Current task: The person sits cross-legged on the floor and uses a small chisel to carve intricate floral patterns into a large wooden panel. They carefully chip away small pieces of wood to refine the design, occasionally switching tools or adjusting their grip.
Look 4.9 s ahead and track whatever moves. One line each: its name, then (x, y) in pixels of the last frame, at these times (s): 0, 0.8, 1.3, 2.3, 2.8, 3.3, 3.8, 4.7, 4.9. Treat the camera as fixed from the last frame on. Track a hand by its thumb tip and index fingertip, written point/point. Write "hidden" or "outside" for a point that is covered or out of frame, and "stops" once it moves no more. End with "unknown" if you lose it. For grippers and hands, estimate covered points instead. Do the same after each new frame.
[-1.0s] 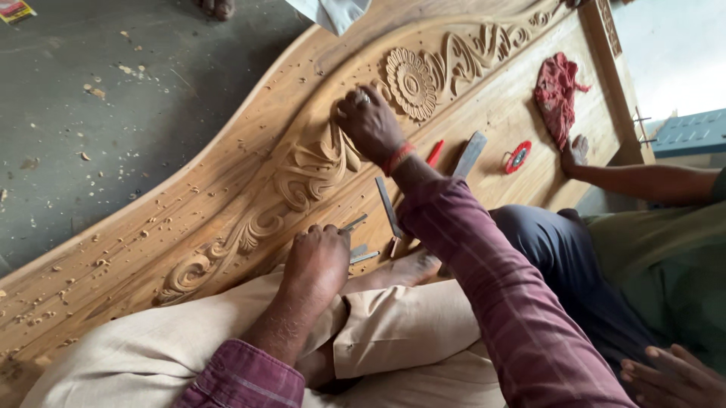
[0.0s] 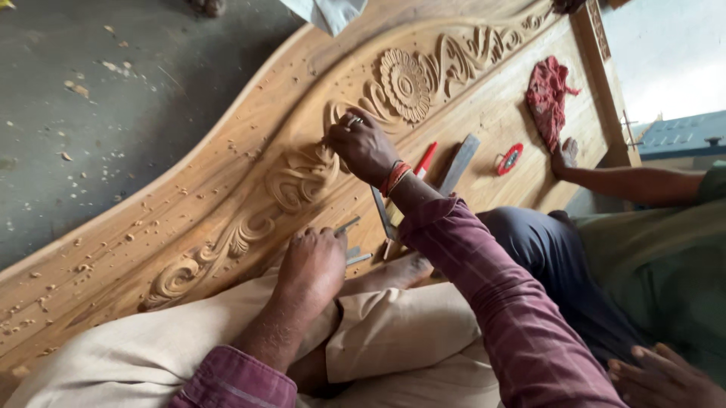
small brown piece of sandpaper: (324, 142) (330, 106) (333, 174) hidden hidden hidden hidden hidden hidden
left hand: (333, 255)/(335, 247) (330, 259)/(332, 249) (333, 264)/(334, 258) (330, 261)/(332, 258) (338, 261)/(339, 258) (335, 265)/(336, 263) stops
right hand: (333, 139)/(327, 140) (335, 109)/(331, 109) (337, 175)/(331, 173) (316, 148)/(314, 148) (308, 178)/(302, 169) (306, 177)/(295, 168) (310, 178)/(303, 172) (300, 156)/(294, 155) (291, 158)/(288, 157)

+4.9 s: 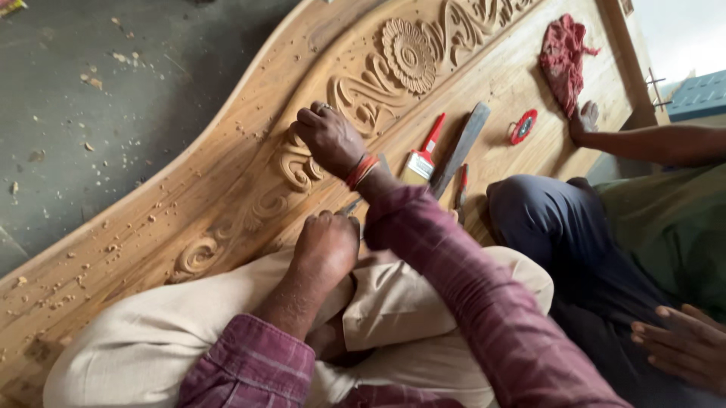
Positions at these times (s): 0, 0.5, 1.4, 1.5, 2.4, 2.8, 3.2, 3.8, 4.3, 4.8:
small brown piece of sandpaper: hidden hidden (372, 206) (372, 203) (294, 134) (296, 137) (292, 143) (369, 199) (365, 209) (365, 209)
left hand: (346, 240)/(344, 239) (347, 234)/(346, 233) (397, 238)/(400, 232) (396, 225)/(402, 220) (334, 134)/(330, 136) (330, 142)/(327, 141) (319, 138)/(318, 136) (403, 209)/(399, 198) (350, 232)/(340, 233) (354, 228)/(346, 215)
right hand: (299, 136)/(296, 135) (307, 146)/(309, 147) (415, 225)/(413, 220) (419, 224)/(422, 222) (474, 168)/(464, 166) (481, 157)/(471, 155) (482, 155)/(473, 154) (493, 149)/(486, 148) (468, 164)/(468, 163) (428, 176)/(449, 169)

